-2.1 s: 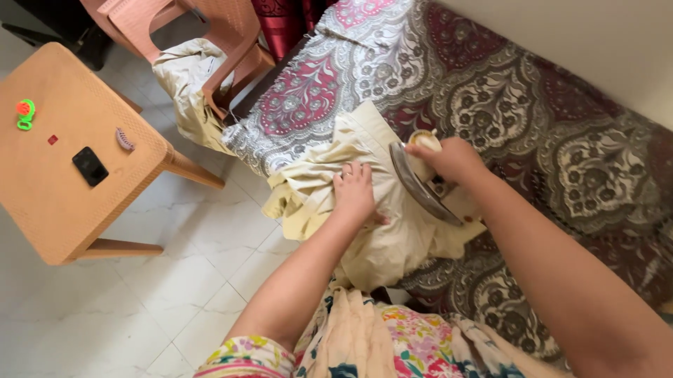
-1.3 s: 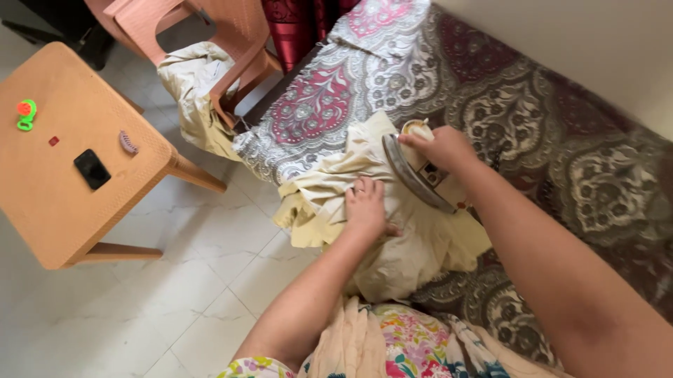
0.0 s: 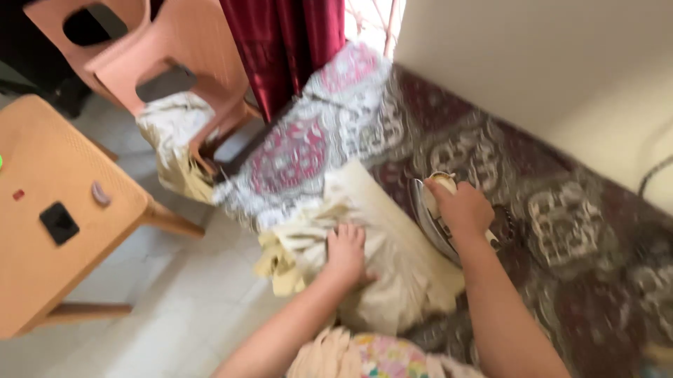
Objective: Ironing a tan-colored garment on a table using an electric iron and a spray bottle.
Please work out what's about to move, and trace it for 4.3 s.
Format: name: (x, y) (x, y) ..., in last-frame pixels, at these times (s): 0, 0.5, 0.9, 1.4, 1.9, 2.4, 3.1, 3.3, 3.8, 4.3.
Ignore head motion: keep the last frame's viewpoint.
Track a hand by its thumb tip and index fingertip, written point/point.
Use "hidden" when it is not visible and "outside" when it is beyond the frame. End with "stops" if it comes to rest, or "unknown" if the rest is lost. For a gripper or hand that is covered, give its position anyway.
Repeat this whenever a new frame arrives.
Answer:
electric iron: (440, 215) (460, 127) (497, 171) (495, 161) (495, 161) (495, 161) (499, 165) (495, 220) (455, 265) (428, 243)
left hand: (377, 282)/(357, 229) (369, 280)/(356, 233) (370, 279)/(360, 231) (379, 249)/(364, 216) (390, 236)/(418, 213) (407, 244)/(397, 224) (410, 243)/(391, 214) (403, 236)/(389, 224) (390, 230)/(388, 222) (365, 223)/(358, 214)
right hand: (426, 184)/(456, 201) (517, 116)/(496, 129) (559, 194)/(538, 182) (466, 250)/(480, 235) (444, 269)/(436, 241) (439, 287)/(435, 266) (541, 177)/(510, 176) (490, 214)/(499, 211) (448, 270)/(472, 266) (415, 236)/(440, 233)

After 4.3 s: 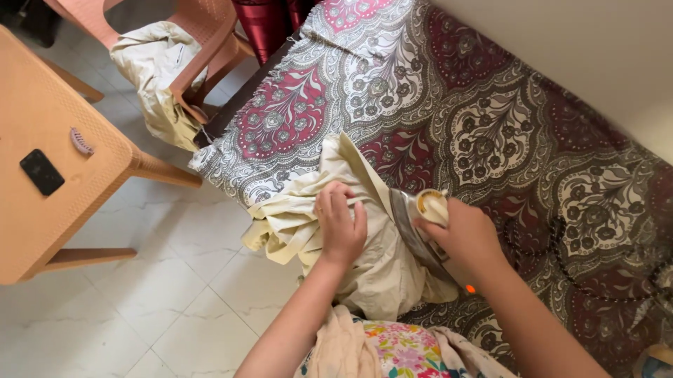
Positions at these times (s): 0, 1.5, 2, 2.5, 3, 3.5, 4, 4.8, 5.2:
electric iron: (429, 236) (436, 260) (427, 242) (357, 148) (449, 265) (492, 311) (567, 100) (582, 147) (582, 147)
tan collared shirt: (347, 231) (340, 248) (343, 238) (342, 240) (352, 241) (361, 253) (358, 249) (354, 259) (325, 268)
left hand: (359, 204)/(352, 193) (337, 212)/(336, 199) (338, 209)/(337, 195) (334, 209)/(333, 198) (343, 211)/(343, 201) (349, 213)/(345, 197) (351, 213)/(349, 203) (374, 261)/(358, 248) (385, 317)/(376, 312)
right hand: (415, 222)/(445, 219) (422, 246)/(436, 237) (411, 231)/(432, 224) (340, 134)/(365, 124) (427, 251)/(453, 244) (480, 285)/(500, 292) (560, 107)/(574, 110) (531, 192)/(580, 189) (370, 246)/(364, 244)

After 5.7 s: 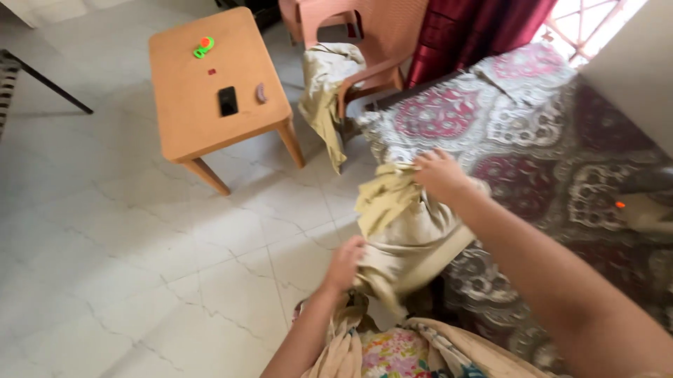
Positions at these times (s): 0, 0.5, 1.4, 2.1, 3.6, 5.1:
tan collared shirt: (412, 231) (345, 239) (538, 273) (520, 258) (502, 267) (466, 271)
left hand: (360, 250)/(365, 246) (272, 185)/(273, 180) (512, 55)/(505, 65) (499, 206)/(505, 182) (477, 167)/(483, 157) (425, 152)/(428, 149)
right hand: (427, 183)/(418, 179) (434, 240)/(439, 237) outside (578, 301)/(621, 298) (572, 333)/(581, 335) (606, 377)/outside

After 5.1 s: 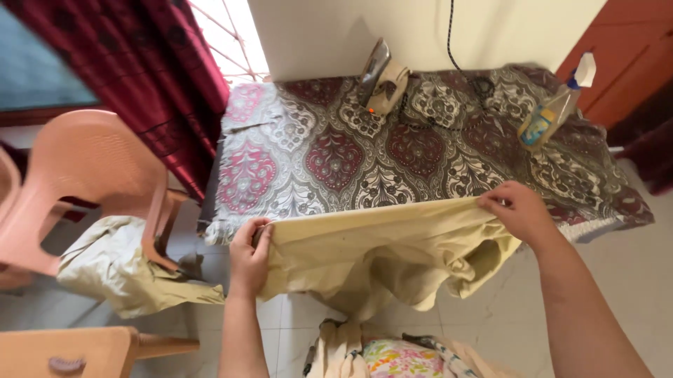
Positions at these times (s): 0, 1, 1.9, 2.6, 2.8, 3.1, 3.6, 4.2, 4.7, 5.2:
tan collared shirt: (384, 252) (444, 321) (463, 323) (458, 321) (454, 322) (450, 321) (441, 335) (396, 288) (377, 220) (351, 212)
left hand: (270, 228)/(269, 224) (307, 319)/(309, 317) (338, 316)/(336, 314) (349, 318)/(351, 316) (344, 313)/(343, 314) (322, 301)/(323, 298) (328, 303)/(327, 301) (265, 233)/(264, 235) (260, 149)/(259, 152) (278, 162)/(276, 160)
right hand: (481, 205)/(484, 201) (546, 247)/(545, 234) (577, 208)/(572, 205) (563, 203)/(560, 204) (558, 206)/(555, 208) (563, 213)/(559, 214) (553, 255)/(547, 252) (502, 211)/(497, 219) (465, 161)/(464, 165) (411, 170)/(416, 172)

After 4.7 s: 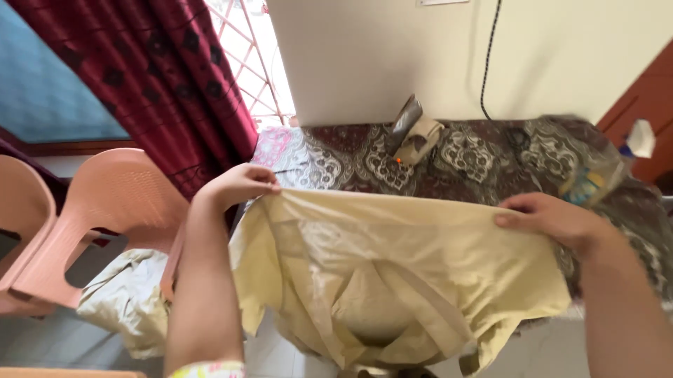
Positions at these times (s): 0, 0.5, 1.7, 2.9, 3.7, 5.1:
tan collared shirt: (394, 273) (367, 260) (368, 256) (366, 269) (356, 255) (361, 263)
left hand: (278, 189)/(277, 190) (296, 190)/(295, 188) (333, 244)/(333, 228) (320, 209)/(309, 190) (384, 229)/(392, 223) (428, 243)/(412, 201)
right hand: (494, 218)/(493, 219) (433, 208)/(438, 209) (425, 265)/(416, 242) (431, 218)/(442, 197) (459, 243)/(448, 231) (481, 211)/(486, 208)

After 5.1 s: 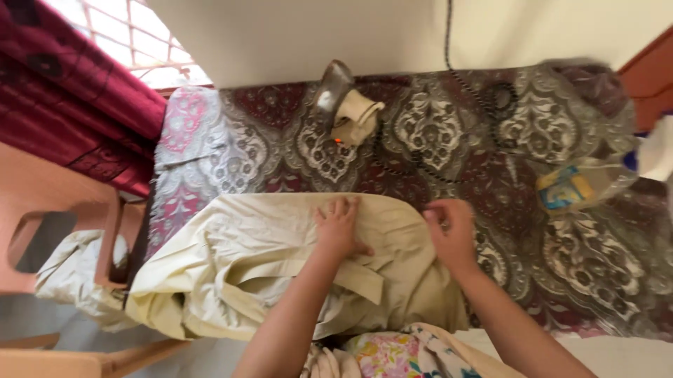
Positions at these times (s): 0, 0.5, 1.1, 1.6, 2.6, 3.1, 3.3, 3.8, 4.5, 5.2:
tan collared shirt: (305, 265) (279, 263) stops
clear spray bottle with white and blue nozzle: (594, 181) (581, 164) (446, 227) (392, 224) (322, 261) (339, 234) (351, 218) (339, 220) (349, 264) (332, 253)
left hand: (370, 250)/(354, 196) (396, 246)/(386, 214) (428, 296)/(418, 241) (358, 285)/(341, 242) (290, 291)/(310, 251) (315, 281)/(324, 226) (329, 275)/(317, 228) (300, 281)/(284, 231) (218, 274)/(216, 263) (230, 268)/(219, 251)
right hand: (433, 213)/(439, 208) (601, 142)/(645, 122) (465, 231)/(432, 174) (349, 211)/(341, 190) (258, 229)/(256, 213) (286, 200)/(285, 208) (294, 194)/(293, 200) (286, 236)/(293, 216) (283, 264)/(297, 259) (247, 230)/(270, 228)

